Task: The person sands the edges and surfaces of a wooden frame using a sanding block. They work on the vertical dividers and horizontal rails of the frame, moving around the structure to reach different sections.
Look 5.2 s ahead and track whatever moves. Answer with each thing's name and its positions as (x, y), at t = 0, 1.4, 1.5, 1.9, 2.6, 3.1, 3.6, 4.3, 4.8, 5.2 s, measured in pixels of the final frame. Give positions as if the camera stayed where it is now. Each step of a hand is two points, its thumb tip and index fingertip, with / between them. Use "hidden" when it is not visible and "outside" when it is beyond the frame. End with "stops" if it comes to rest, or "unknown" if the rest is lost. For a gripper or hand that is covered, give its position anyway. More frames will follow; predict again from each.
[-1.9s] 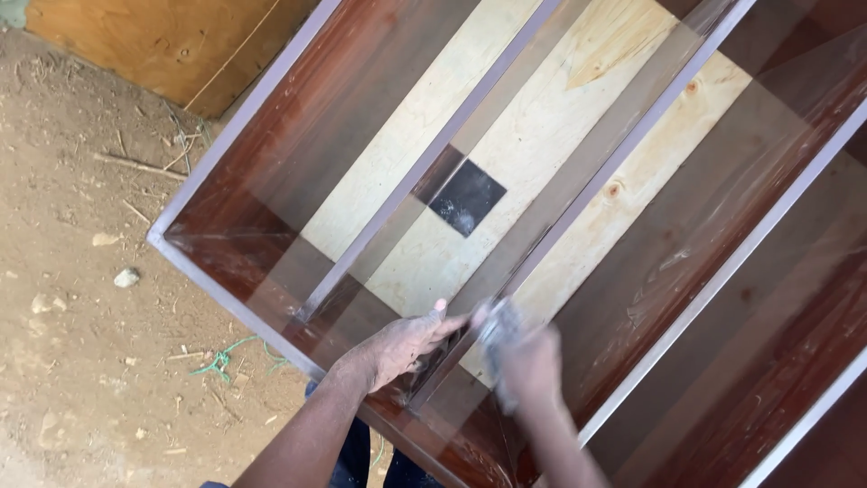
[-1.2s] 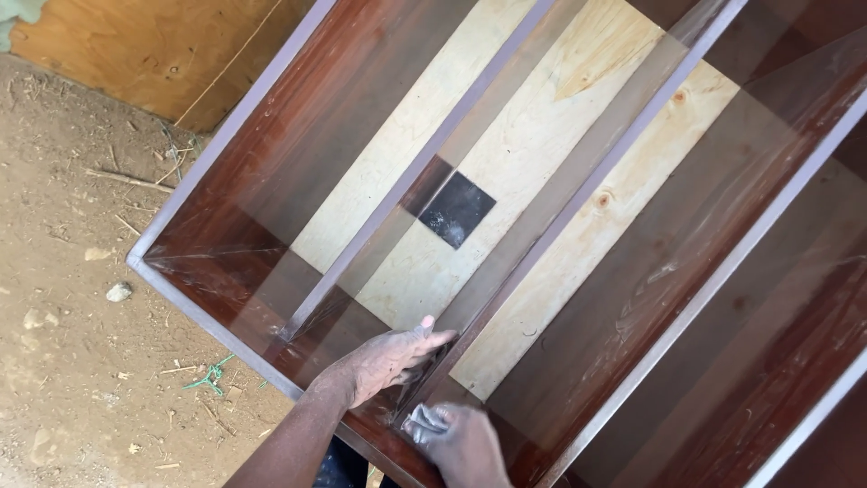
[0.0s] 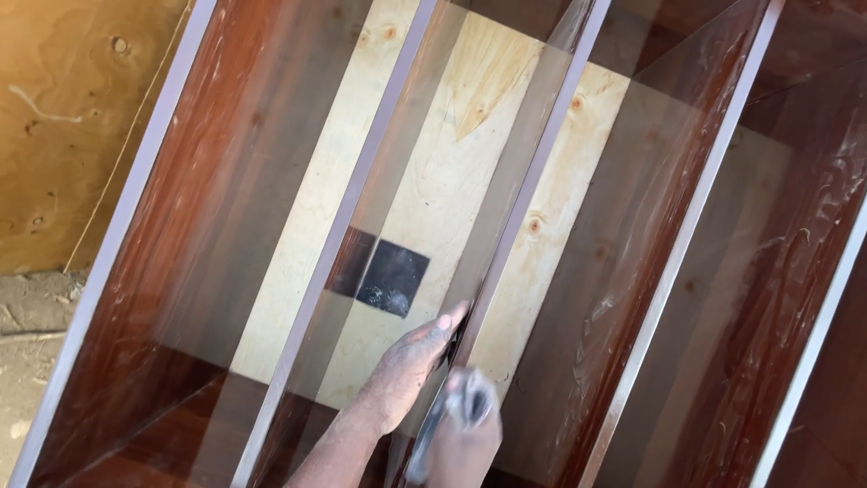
folded gray sandpaper: (458, 409) (490, 296) (478, 328) (574, 79) (527, 219) (487, 318) outside outside outside outside
left hand: (447, 315)/(467, 306) (483, 166)/(507, 195) (485, 162)/(508, 190) (477, 159)/(503, 187) (487, 119)/(511, 147) (437, 302)/(461, 307) outside/(406, 443) outside outside outside
right hand: (465, 360)/(464, 364) (499, 250)/(503, 261) (487, 290)/(481, 293) (573, 59)/(578, 81) (510, 189)/(521, 205) (467, 303)/(482, 298) outside outside outside outside

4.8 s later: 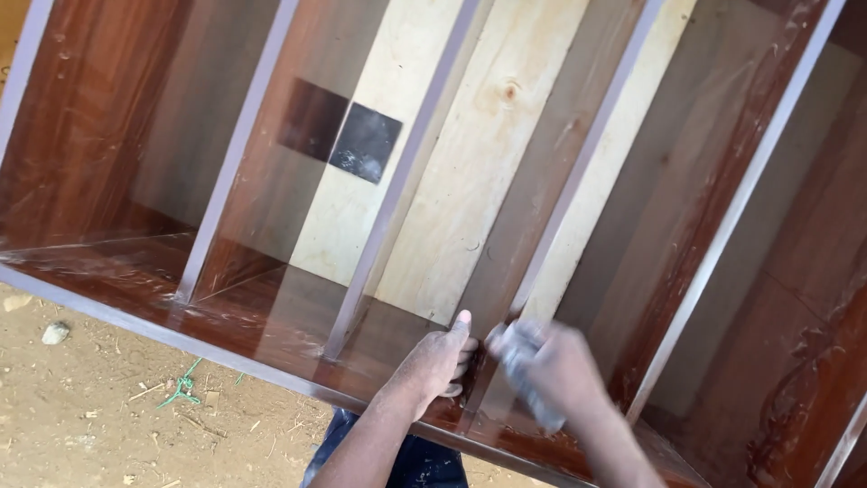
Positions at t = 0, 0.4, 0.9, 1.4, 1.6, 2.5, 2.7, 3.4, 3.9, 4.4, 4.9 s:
folded gray sandpaper: (523, 361) (489, 393) (490, 385) (498, 393) (542, 325) (525, 297) (569, 171) (646, 12) (589, 121) outside outside
left hand: (465, 313)/(479, 342) (505, 326)/(499, 359) (481, 333)/(479, 339) (495, 304)/(505, 299) (494, 302)/(504, 297) (537, 215)/(540, 223) (551, 172)/(551, 188) (569, 58)/(576, 109) outside outside (657, 7)/outside
right hand: (498, 348)/(501, 360) (503, 391)/(516, 398) (478, 376)/(499, 380) (508, 377)/(509, 384) (508, 314)/(511, 328) (545, 252)/(528, 268) (594, 148)/(584, 161) outside/(653, 6) (611, 98)/(605, 117) outside outside

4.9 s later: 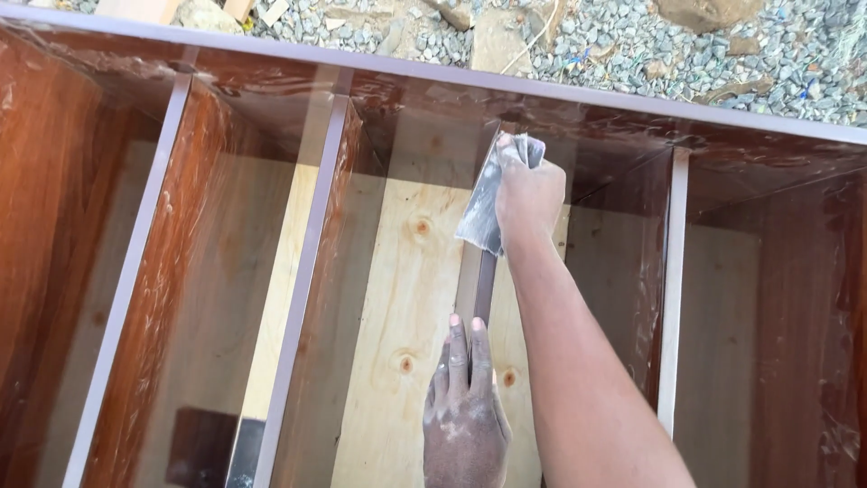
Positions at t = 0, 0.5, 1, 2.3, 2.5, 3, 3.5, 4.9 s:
folded gray sandpaper: (493, 192) (496, 187) (492, 205) outside outside outside outside outside
left hand: (486, 385)/(477, 325) (499, 264)/(487, 258) (489, 273)/(489, 278) outside outside outside outside outside
right hand: (504, 152)/(498, 173) (504, 134)/(504, 155) (502, 160)/(507, 177) outside outside outside outside outside

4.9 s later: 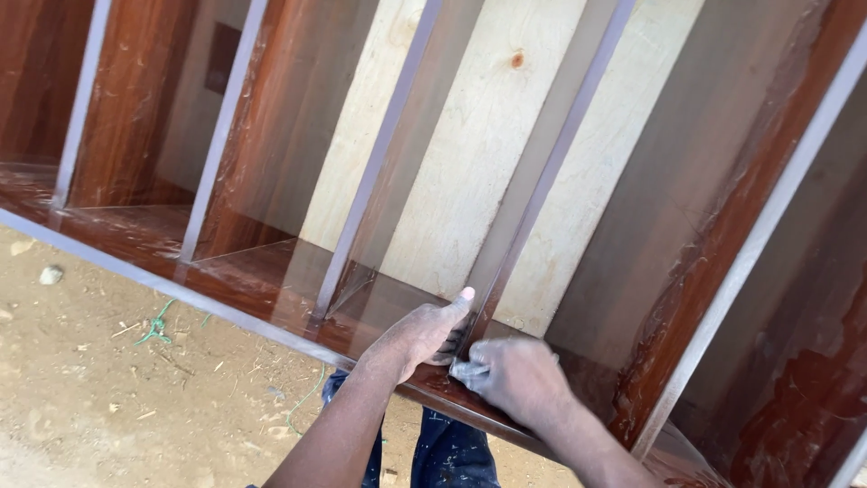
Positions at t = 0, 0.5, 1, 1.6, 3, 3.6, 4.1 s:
folded gray sandpaper: (470, 373) (524, 319) (499, 337) (574, 138) (595, 82) outside outside
left hand: (470, 290)/(469, 316) (466, 279)/(486, 282) (464, 278)/(484, 281) (525, 152)/(540, 160) outside outside outside
right hand: (477, 368)/(492, 375) (495, 324)/(514, 352) (510, 291)/(506, 297) (585, 101)/(590, 112) (618, 24)/(605, 62) outside outside

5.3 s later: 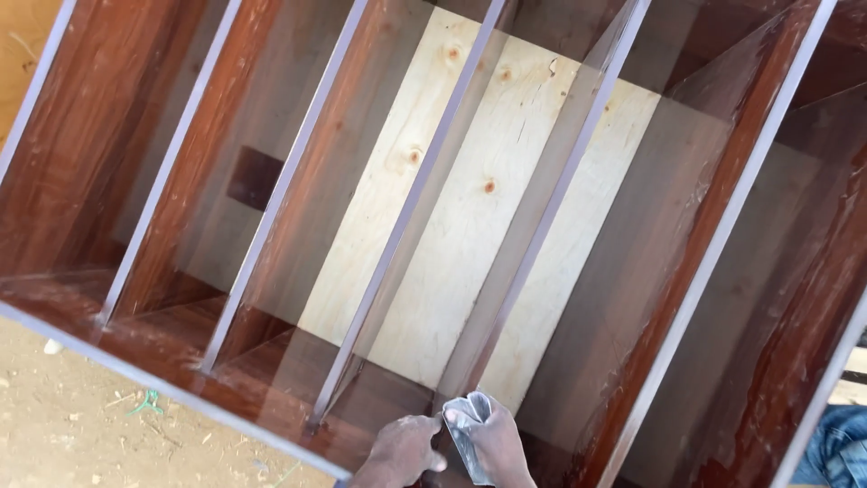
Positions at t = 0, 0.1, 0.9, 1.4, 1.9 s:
folded gray sandpaper: (466, 428) (460, 431) outside outside outside
left hand: (440, 464)/(432, 438) (433, 474)/(417, 458) outside/(294, 470) outside outside
right hand: (449, 406)/(464, 408) (442, 421)/(465, 424) outside outside outside

